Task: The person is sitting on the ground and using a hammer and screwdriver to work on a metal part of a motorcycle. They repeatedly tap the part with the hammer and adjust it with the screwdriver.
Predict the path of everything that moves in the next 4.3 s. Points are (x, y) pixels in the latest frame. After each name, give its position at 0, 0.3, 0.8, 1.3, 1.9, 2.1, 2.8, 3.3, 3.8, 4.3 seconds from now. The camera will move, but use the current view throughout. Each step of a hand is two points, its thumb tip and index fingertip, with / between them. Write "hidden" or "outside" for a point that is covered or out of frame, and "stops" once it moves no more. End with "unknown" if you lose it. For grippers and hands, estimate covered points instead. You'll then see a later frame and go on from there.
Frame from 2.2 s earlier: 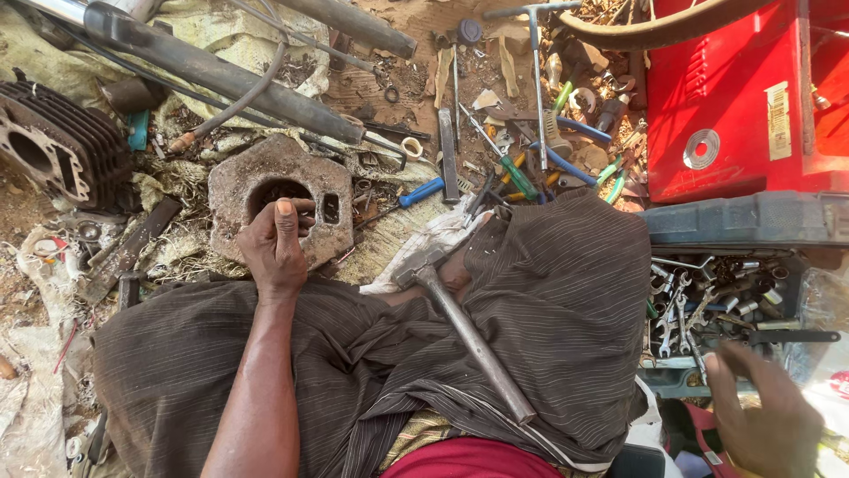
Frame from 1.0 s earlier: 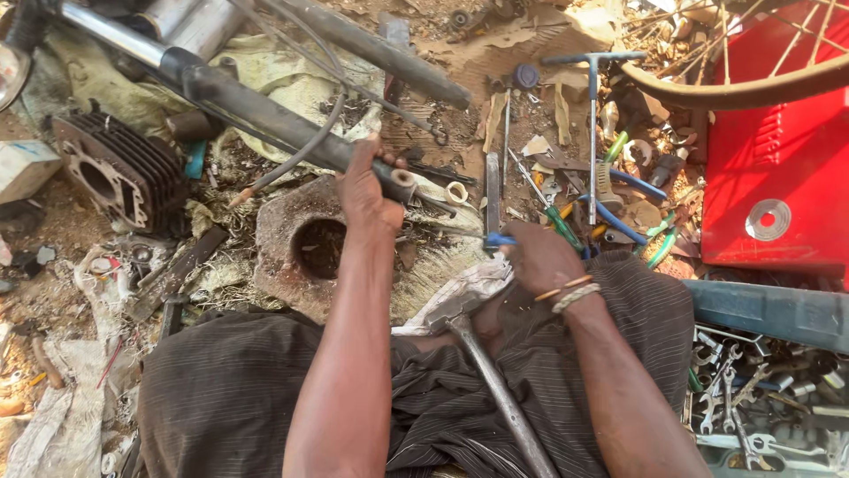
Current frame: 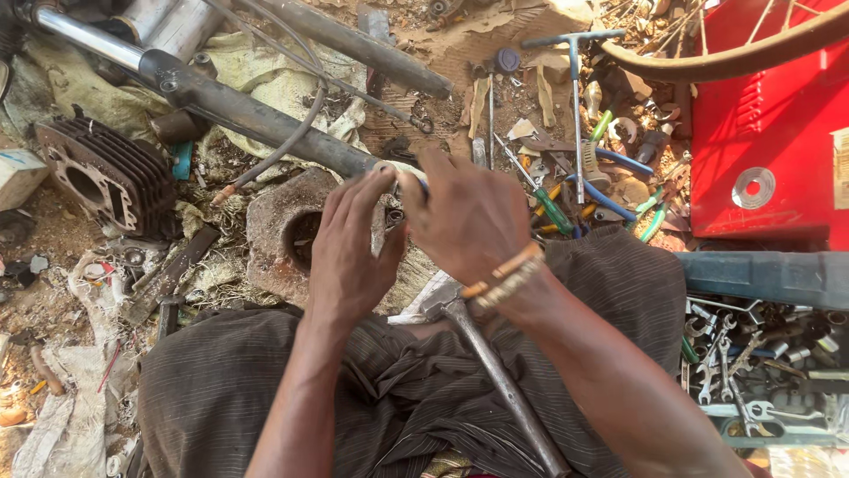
blue-handled screwdriver: (411, 184) (376, 165) (360, 164) (376, 163) (354, 161) (355, 158) (358, 162) (351, 167) (363, 138) (367, 153)
motorcycle front fork assembly: (219, 101) (219, 101) (229, 92) (230, 93) (230, 90) (233, 82) (253, 100) stops
blue T-handle socket wrench: (577, 104) (577, 104) (577, 104) (577, 104) (577, 104) (577, 104) (577, 104) (596, 74) (587, 91) (587, 91)
left hand: (403, 225)/(376, 177) (401, 170)/(360, 111) (387, 135)/(385, 164) (399, 134)/(393, 167) (376, 129)/(381, 167) (379, 128)/(380, 175) (382, 132)/(380, 182) (379, 139)/(385, 168) (395, 107)/(399, 141) (406, 118)/(406, 146)
right hand: (403, 176)/(422, 170) (415, 154)/(429, 106) (433, 178)/(409, 179) (422, 179)/(407, 186) (427, 171)/(416, 180) (456, 157)/(430, 172) (577, 144)/(596, 149) (614, 126)/(613, 115) (423, 315)/(406, 294) (454, 338)/(444, 289)

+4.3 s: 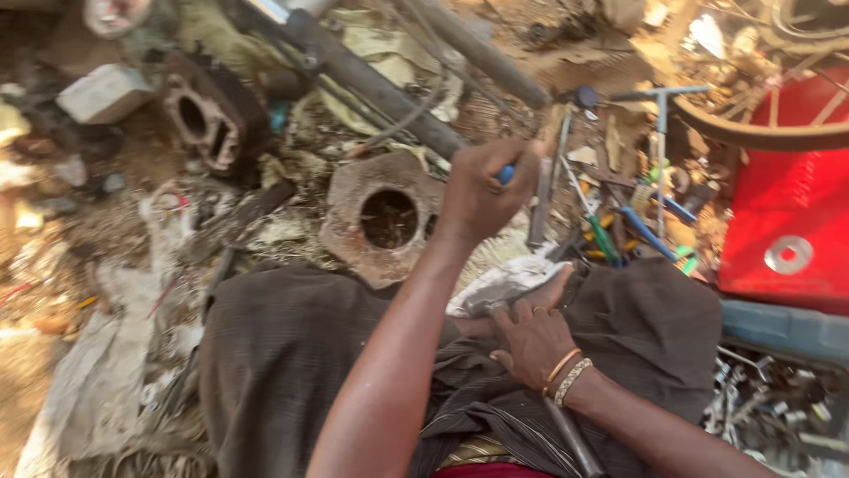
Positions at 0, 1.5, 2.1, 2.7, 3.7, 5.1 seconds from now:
blue-handled screwdriver: (505, 174) (489, 186) (479, 183) (468, 187) (470, 168) (460, 178)
blue-handled pliers: (650, 216) (719, 173) (723, 157) stops
green-handled screwdriver: (597, 227) (597, 227) (666, 112) (627, 121) stops
yellow-handled pliers: (591, 253) (591, 253) (611, 238) (666, 209) stops
left hand: (539, 147)/(525, 171) (538, 147)/(508, 194) (525, 144)/(502, 186) (510, 150)/(495, 175) (515, 136)/(486, 186) (504, 125)/(484, 167)
right hand: (497, 356)/(496, 307) (640, 224)/(664, 202) (616, 224)/(638, 204) (603, 266)/(610, 242) (652, 253)/(669, 259) (680, 175)/(687, 189)

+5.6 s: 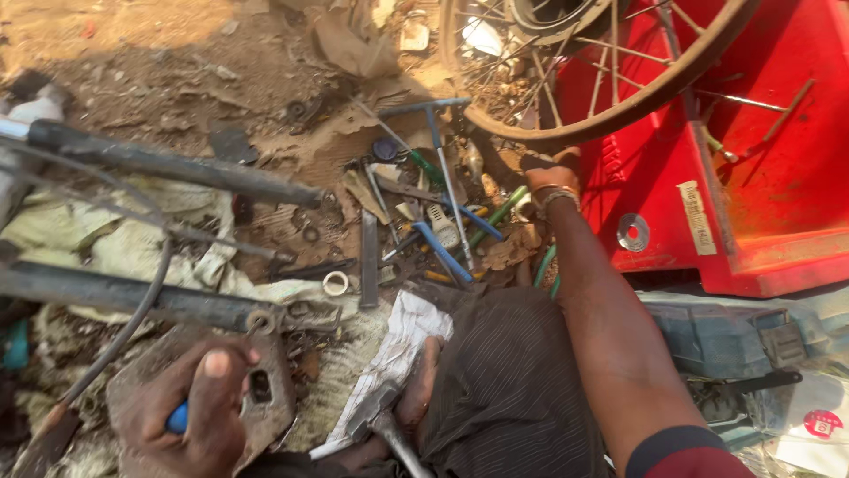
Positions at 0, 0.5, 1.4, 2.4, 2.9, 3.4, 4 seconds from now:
blue-handled screwdriver: (179, 418) (169, 454) outside (141, 454) (171, 455) outside (248, 410)
hammer with green pipe handle: (508, 206) (600, 218) (404, 245) (386, 239) (412, 247) (414, 218) (369, 272)
metal allen key: (312, 324) (312, 324) (312, 324) (327, 333) (334, 338) (271, 351) outside
left hand: (211, 347)/(234, 344) (234, 352)/(254, 356) (205, 422)/(234, 435) (218, 370)/(247, 379) (251, 376)/(257, 394) (212, 395)/(242, 388) (281, 408)/(263, 384)
right hand: (530, 174)/(555, 162) (676, 194)/(734, 170) (449, 169)/(452, 161) (383, 174)/(406, 172) (417, 161)/(428, 157) (430, 95)/(438, 93) (383, 216)/(378, 133)

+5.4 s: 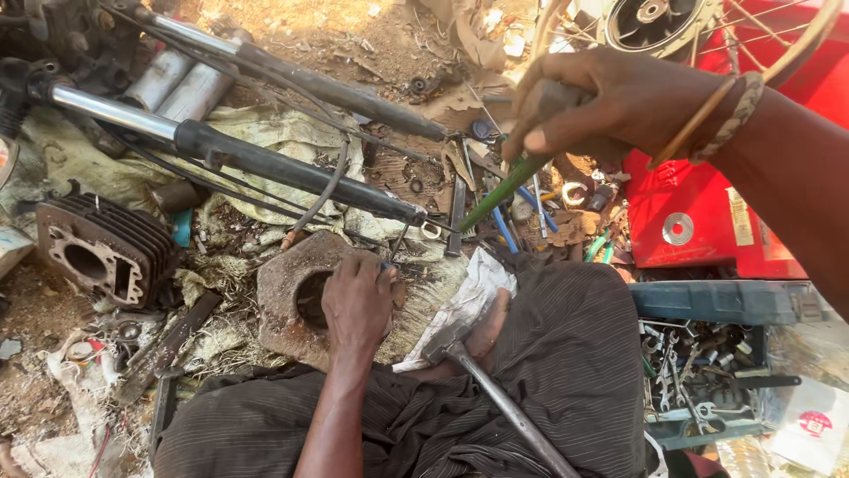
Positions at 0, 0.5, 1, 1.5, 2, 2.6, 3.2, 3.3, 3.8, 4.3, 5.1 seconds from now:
blue-handled screwdriver: (387, 263) (398, 274) (398, 274) (398, 274) (398, 274) (398, 274) (398, 274) (398, 274) (398, 274) (398, 274) (415, 280)
hammer with green pipe handle: (508, 186) (524, 193) (523, 218) (522, 251) (514, 287) (506, 255) (476, 285) (480, 364) (454, 308) (443, 304) (458, 306)
motorcycle front fork assembly: (239, 153) (244, 152) (248, 153) (248, 155) (249, 159) (242, 145) (230, 117) (254, 220) (231, 163) (254, 163) (273, 165)
metal allen key: (443, 227) (485, 222) (454, 206) (456, 217) (457, 231) (460, 234) (449, 227) (448, 226) (444, 224) (444, 224) (453, 223)
left hand: (394, 266)/(379, 257) (425, 227)/(410, 212) (436, 190)/(411, 216) (438, 190)/(411, 224) (436, 191)/(407, 222) (435, 179)/(409, 207) (430, 183)/(406, 210) (428, 177)/(405, 204) (421, 190)/(390, 220) (424, 191)/(397, 217) (406, 286)/(383, 274)
right hand: (532, 147)/(520, 135) (563, 162)/(568, 162) (560, 236)/(556, 215) (551, 314)/(556, 282) (520, 386)/(528, 349) (510, 351)/(522, 331) (447, 402)/(448, 388) (441, 398)/(442, 383) (410, 408)/(411, 394) (396, 417)/(397, 393) (422, 438)/(419, 406)

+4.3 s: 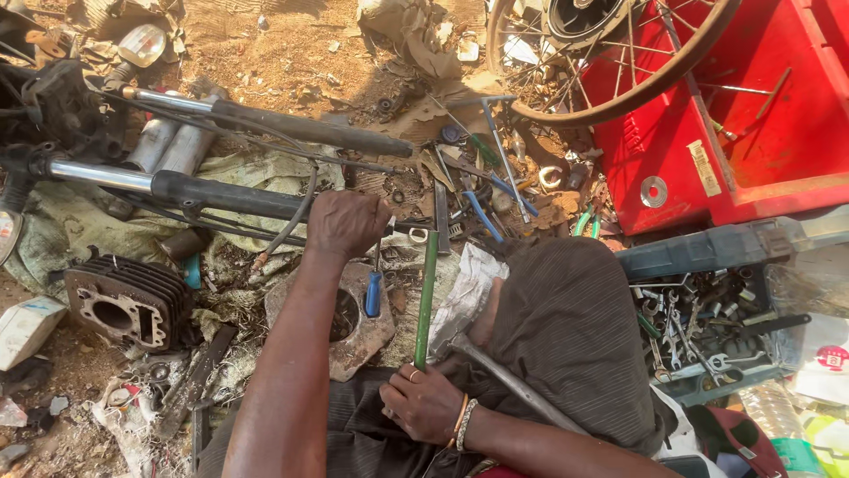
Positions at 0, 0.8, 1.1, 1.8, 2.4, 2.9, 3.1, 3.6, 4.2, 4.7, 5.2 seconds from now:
blue-handled screwdriver: (373, 288) (374, 282) (376, 284) (396, 169) (393, 206) hidden hidden hidden (375, 269) (381, 235) (397, 209)
hammer with green pipe handle: (426, 303) (431, 302) (448, 265) (470, 171) (457, 194) (455, 206) (445, 219) (410, 318) (408, 332) (442, 326) (544, 230)
motorcycle front fork assembly: (215, 195) (231, 194) (231, 194) (220, 188) (229, 205) (237, 211) (249, 178) (238, 193) stops
metal allen key: (414, 227) (416, 224) (424, 221) hidden hidden hidden hidden hidden hidden hidden (439, 213)
left hand: (386, 198)/(366, 226) (386, 291)/(363, 282) (385, 294)/(364, 282) (428, 143)/(412, 181) (409, 178)/(408, 207) (421, 155)/(421, 175) (425, 105)/(424, 125) (348, 116)/(358, 145) (393, 241)/(390, 246) (403, 212)/(412, 198) (413, 197)/(425, 191)
right hand: (391, 417)/(390, 393) (407, 429)/(401, 399) (452, 343)/(440, 309) (519, 114)/(507, 109) (470, 148)/(482, 134) (477, 179)/(485, 159) (451, 243)/(460, 226) (437, 291)/(441, 295) (404, 441)/(401, 381) (471, 371)/(462, 354) (597, 240)/(610, 232)

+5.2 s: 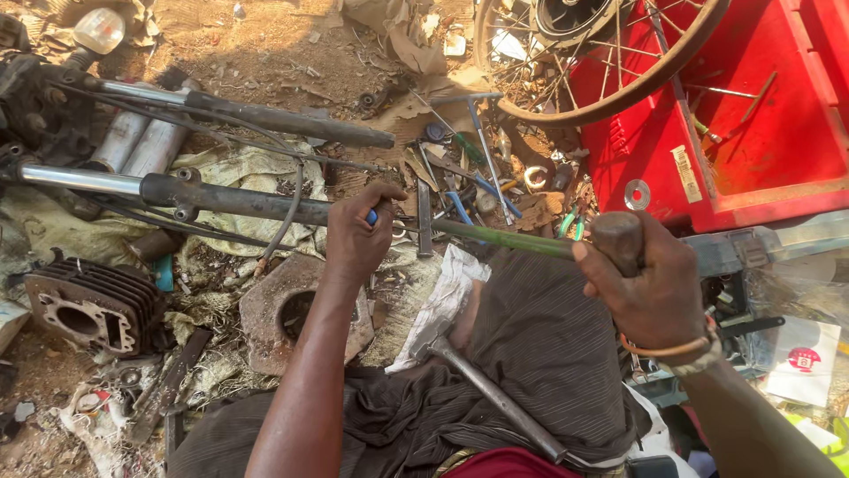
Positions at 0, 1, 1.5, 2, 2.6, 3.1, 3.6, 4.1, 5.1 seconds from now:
blue-handled screwdriver: (371, 216) (388, 174) hidden hidden (362, 153) (312, 207) (268, 220) (291, 190) (301, 182)
hammer with green pipe handle: (524, 242) (420, 211) (421, 239) (420, 225) (395, 282) (354, 345) (353, 326) (391, 288) (409, 258)
motorcycle front fork assembly: (210, 197) (223, 176) (227, 179) (226, 170) (206, 208) (156, 222) (157, 209) (176, 204) (180, 198)
metal allen key: (415, 220) hidden hidden hidden (378, 229) (371, 232) (362, 236) (350, 240) (371, 226)
left hand: (390, 201)/(402, 194) (399, 154)/(409, 156) (401, 103)/(403, 113) (396, 67)/(383, 73) (372, 160)/(364, 181) (334, 210)/(319, 229) (290, 204)/(294, 233) (319, 168)/(311, 202) (331, 169)/(325, 196)
right hand: (581, 250)/(595, 241) (433, 286)/(428, 264) (407, 346)/(404, 313) (412, 321)/(410, 304) (381, 384)/(377, 368) (330, 467)/(336, 448) (358, 452)/(350, 415) (411, 387)/(408, 365) (410, 358)/(409, 337)

